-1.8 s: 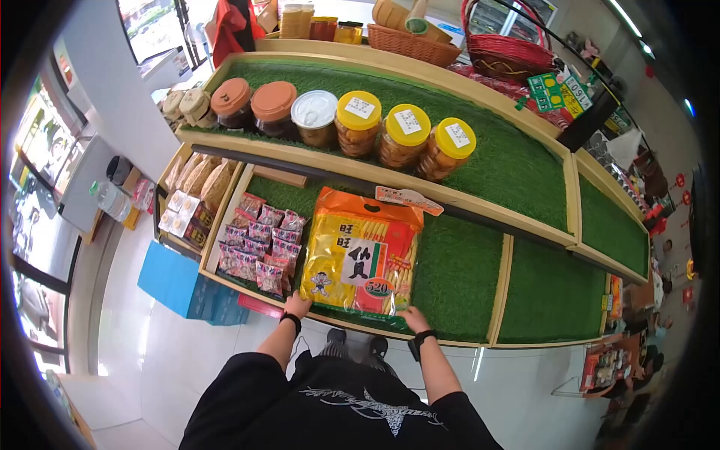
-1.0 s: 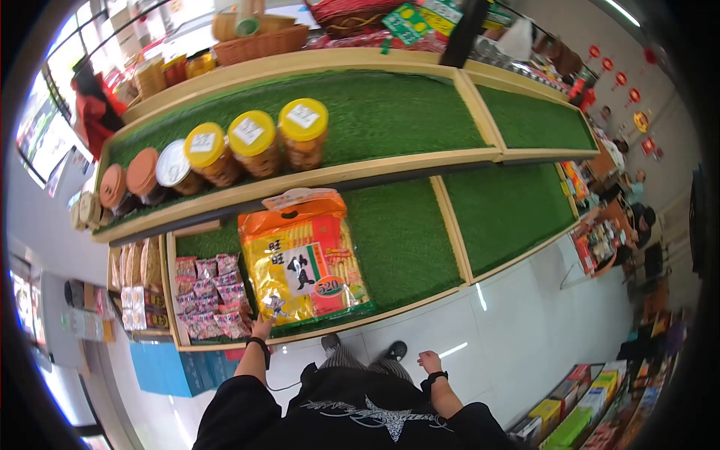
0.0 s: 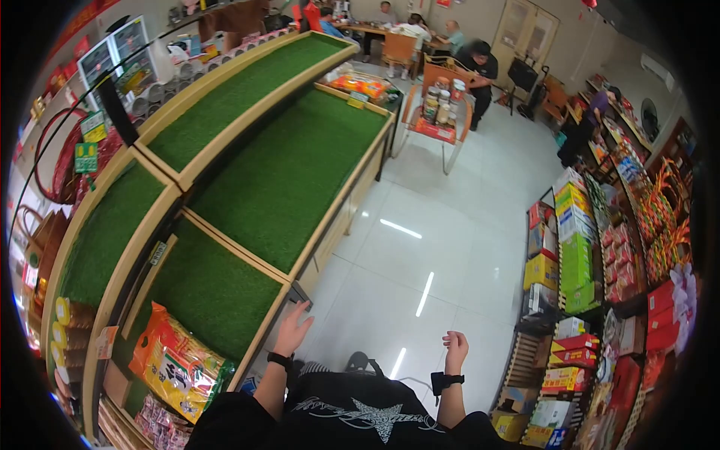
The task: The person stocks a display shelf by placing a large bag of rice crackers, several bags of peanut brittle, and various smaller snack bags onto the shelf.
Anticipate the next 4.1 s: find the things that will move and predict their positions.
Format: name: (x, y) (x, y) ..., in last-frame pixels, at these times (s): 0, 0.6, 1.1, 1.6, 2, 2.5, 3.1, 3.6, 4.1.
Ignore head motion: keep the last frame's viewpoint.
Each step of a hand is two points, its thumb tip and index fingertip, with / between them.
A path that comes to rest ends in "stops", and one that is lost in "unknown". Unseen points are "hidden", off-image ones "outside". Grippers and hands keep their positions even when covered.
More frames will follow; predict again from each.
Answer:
left hand: (311, 320)/(306, 303) (336, 239)/(336, 223) (332, 184)/(333, 171) (370, 153)/(369, 143) (419, 143)/(418, 134) (437, 131)/(434, 122) (415, 99)/(412, 89) (408, 96)/(404, 89) (428, 89)/(421, 82)
right hand: (453, 333)/(448, 334) (453, 290)/(451, 291) (422, 221)/(421, 223) (448, 188)/(446, 190) (477, 166)/(474, 168) (482, 169)/(479, 171) (460, 125)/(461, 125) (453, 119)/(454, 118) (460, 95)/(459, 95)

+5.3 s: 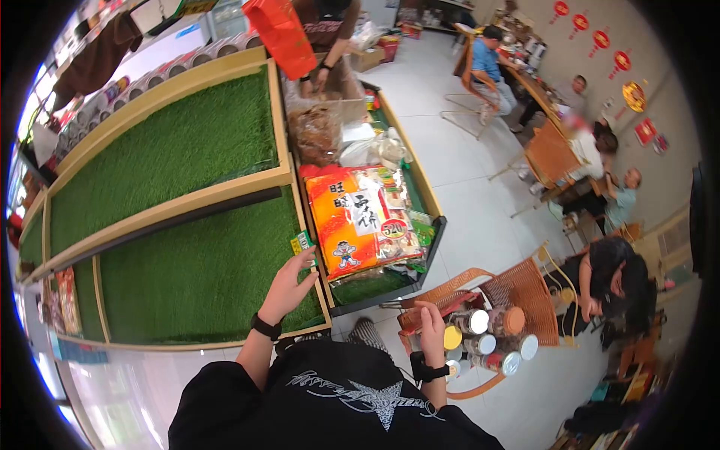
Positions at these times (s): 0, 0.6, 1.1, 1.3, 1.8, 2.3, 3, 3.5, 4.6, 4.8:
orange bag of snow rice crackers: (361, 219) (359, 216) (358, 219) (360, 226) (367, 235) (329, 249) (239, 448) outside (149, 439) (136, 442)
left hand: (316, 277)/(312, 249) (334, 254)/(326, 252) (336, 260)/(325, 262) (341, 269)/(330, 272) (347, 271)/(349, 283) (314, 314)/(309, 313) outside outside outside outside
right hand: (425, 309)/(417, 305) (416, 220)/(418, 216) (407, 225)/(402, 233) (408, 229)/(403, 236) (420, 232)/(412, 237) (398, 239)/(390, 243) (255, 429)/(255, 424) (222, 431)/(224, 427) (132, 412)/(138, 411) (122, 418)/(126, 416)

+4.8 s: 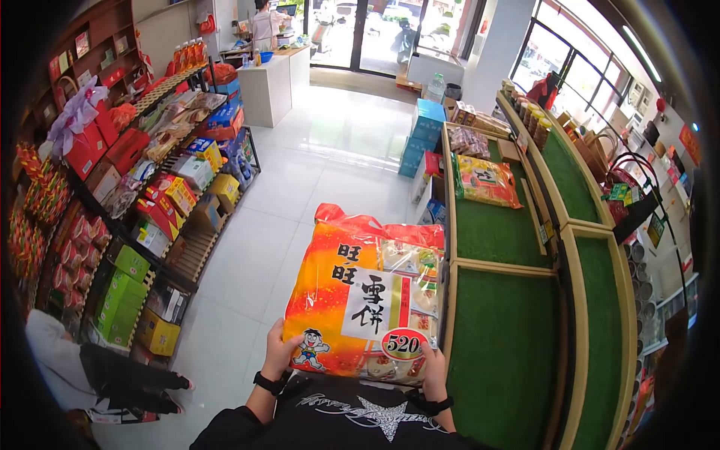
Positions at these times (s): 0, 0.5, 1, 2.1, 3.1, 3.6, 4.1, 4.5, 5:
orange bag of snow rice crackers: (367, 297) (339, 233) (372, 182) (497, 194) (502, 222) (495, 230) (504, 226) (521, 271) (521, 271)
left hand: (301, 336)/(300, 324) (278, 282)/(277, 272) (317, 228)/(314, 223) (453, 189)/(452, 192) (473, 212)/(469, 216) (460, 216)/(463, 213) (473, 216)/(474, 211) (487, 265)/(494, 264) (464, 342)/(477, 351)
right hand: (425, 344)/(419, 340) (398, 295)/(395, 292) (421, 237)/(418, 237) (502, 250)/(500, 252) (490, 243)/(485, 254) (463, 251)/(463, 267) (483, 261)/(477, 266) (459, 341)/(457, 346) (334, 359)/(334, 362)

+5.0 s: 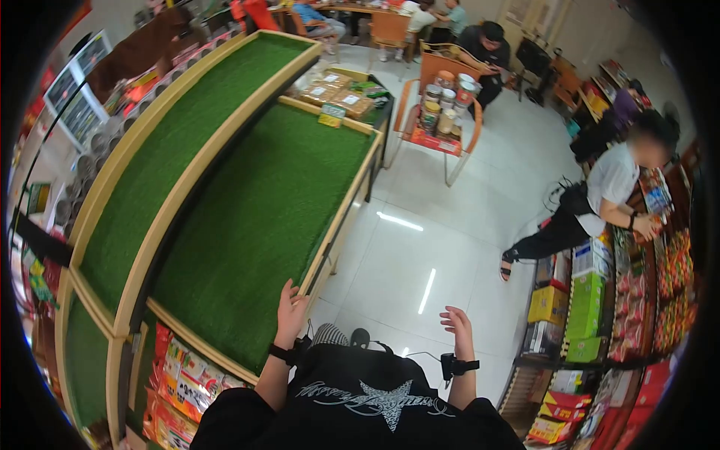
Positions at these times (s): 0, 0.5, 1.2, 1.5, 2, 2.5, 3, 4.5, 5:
clear pack of peanut brittle: (351, 103) (351, 103) (351, 103) (351, 103) (351, 103) (351, 103) (351, 103) (352, 93) (362, 92)
left hand: (306, 298)/(289, 280) (348, 232)/(337, 215) (365, 162)/(359, 155) (382, 140)/(376, 135) (404, 131)/(393, 128) (371, 90)/(361, 88) (352, 87)/(343, 89) (351, 98)/(358, 102) (359, 92)/(367, 97)

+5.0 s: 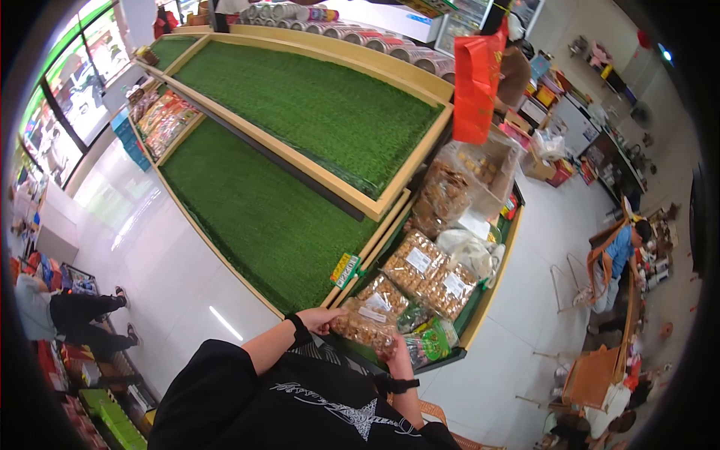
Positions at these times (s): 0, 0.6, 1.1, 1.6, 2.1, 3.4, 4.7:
clear pack of peanut brittle: (367, 322) (278, 284) (132, 301) (99, 292) (86, 219) (83, 171) (148, 120)
left hand: (348, 311)/(333, 321) (239, 321)/(246, 296) (123, 346)/(117, 320) (94, 334)/(92, 319) (80, 262)/(77, 249) (72, 194)/(77, 187) (131, 129)/(143, 123)
right hand: (397, 335)/(386, 334) (317, 331)/(321, 315) (150, 336)/(160, 320) (115, 317)/(119, 297) (97, 231)/(104, 209) (87, 175)/(96, 161) (135, 138)/(150, 134)

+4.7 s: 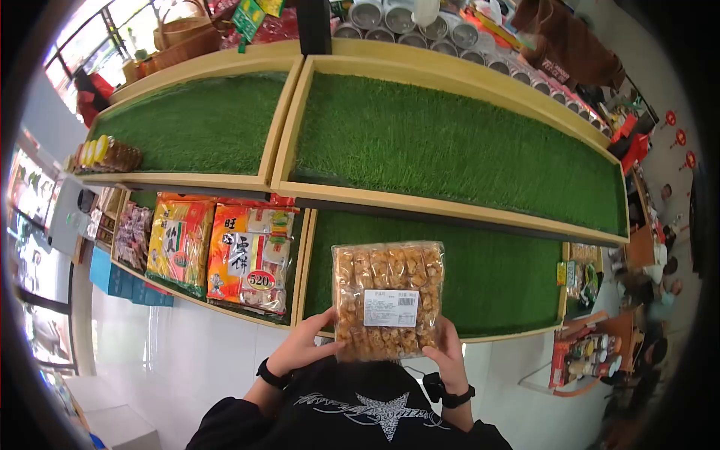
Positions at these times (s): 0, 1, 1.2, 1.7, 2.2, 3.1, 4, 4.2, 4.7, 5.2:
clear pack of peanut brittle: (388, 300) (340, 238) stops
left hand: (342, 345)/(339, 309) (322, 257)/(314, 236) (321, 285)/(313, 262) (303, 304)/(309, 294) (427, 355)/(437, 340) (522, 404)/(533, 387) (575, 350)/(578, 339) (577, 344)/(578, 337) (598, 346)/(598, 337) (604, 326)/(602, 315)
right hand: (423, 349)/(434, 317) (357, 258)/(366, 248) (361, 277)/(375, 265) (409, 344)/(407, 339) (456, 394)/(461, 386) (497, 439)/(498, 435) (561, 392)/(561, 389) (572, 381)/(571, 377) (598, 376)/(598, 373) (606, 346)/(605, 342)

